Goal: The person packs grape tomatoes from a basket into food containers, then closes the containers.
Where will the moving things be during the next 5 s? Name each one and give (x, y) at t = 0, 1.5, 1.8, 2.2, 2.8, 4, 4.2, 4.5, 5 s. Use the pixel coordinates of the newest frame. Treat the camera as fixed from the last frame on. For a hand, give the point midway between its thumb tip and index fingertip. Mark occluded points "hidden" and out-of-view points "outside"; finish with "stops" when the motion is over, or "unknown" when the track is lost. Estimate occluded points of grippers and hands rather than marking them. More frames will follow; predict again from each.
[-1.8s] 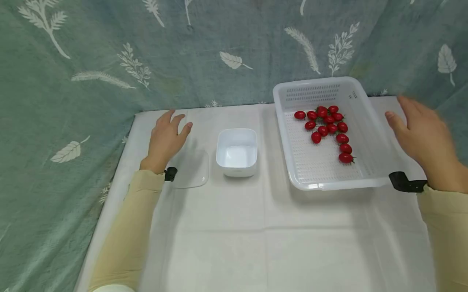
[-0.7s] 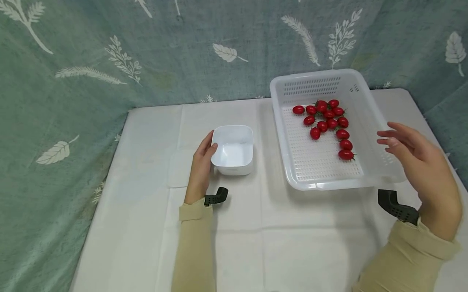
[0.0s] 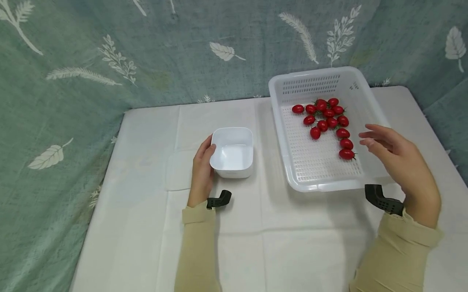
red grape tomato: (347, 144) (347, 144) (347, 144) (347, 144) (346, 146) (352, 123) (347, 118) (334, 111) (310, 119)
right hand: (357, 133) (330, 137) (329, 134) (331, 134) (333, 138) (334, 124) (331, 117) (318, 110) (296, 119)

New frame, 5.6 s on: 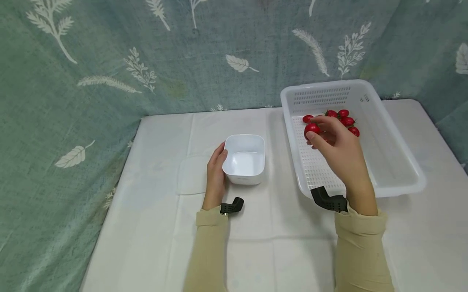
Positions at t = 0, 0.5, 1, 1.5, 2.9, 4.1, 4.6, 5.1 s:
red grape tomato: (312, 131) (295, 134) (277, 139) (258, 147) (242, 162) (241, 156) stops
right hand: (300, 127) (286, 131) (266, 136) (249, 145) (232, 162) (234, 163) (233, 161) (246, 153)

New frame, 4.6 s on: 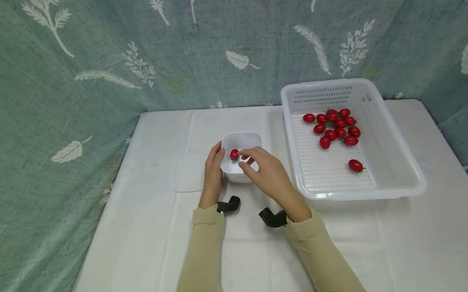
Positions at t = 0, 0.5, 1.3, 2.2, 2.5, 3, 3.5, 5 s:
right hand: (231, 159) (244, 151) (271, 145) (307, 140) (320, 137) (328, 141) (332, 146) (336, 164)

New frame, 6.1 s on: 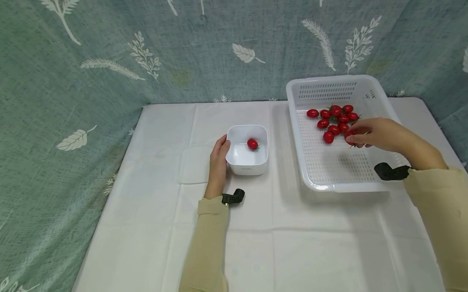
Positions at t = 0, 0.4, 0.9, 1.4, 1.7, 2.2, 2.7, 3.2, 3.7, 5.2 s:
red grape tomato: (351, 139) (347, 133) (334, 131) (324, 128) (319, 127) (314, 126) (303, 125) (286, 125) (276, 132) (264, 146)
right hand: (336, 138) (333, 134) (320, 131) (313, 129) (310, 126) (304, 125) (295, 127) (276, 130) (256, 141) (243, 155)

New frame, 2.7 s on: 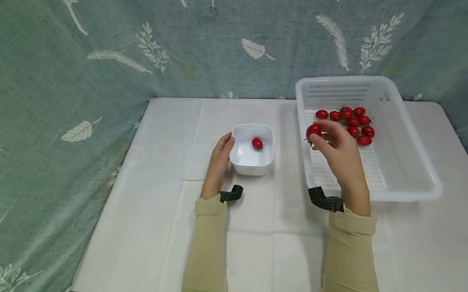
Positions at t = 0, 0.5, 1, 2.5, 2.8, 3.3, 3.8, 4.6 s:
red grape tomato: (314, 132) (292, 134) (272, 142) (257, 155) (249, 153) stops
right hand: (303, 129) (283, 131) (261, 142) (248, 155) (247, 156) (247, 155) (249, 153) (269, 142)

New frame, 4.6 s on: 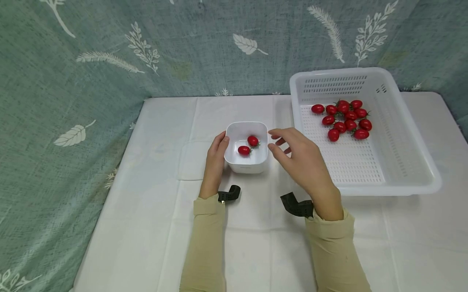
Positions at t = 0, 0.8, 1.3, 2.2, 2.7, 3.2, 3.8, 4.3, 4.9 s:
right hand: (260, 140) (284, 134) (295, 129) (305, 121) (312, 115) (313, 121) (318, 130) (319, 132) (322, 136)

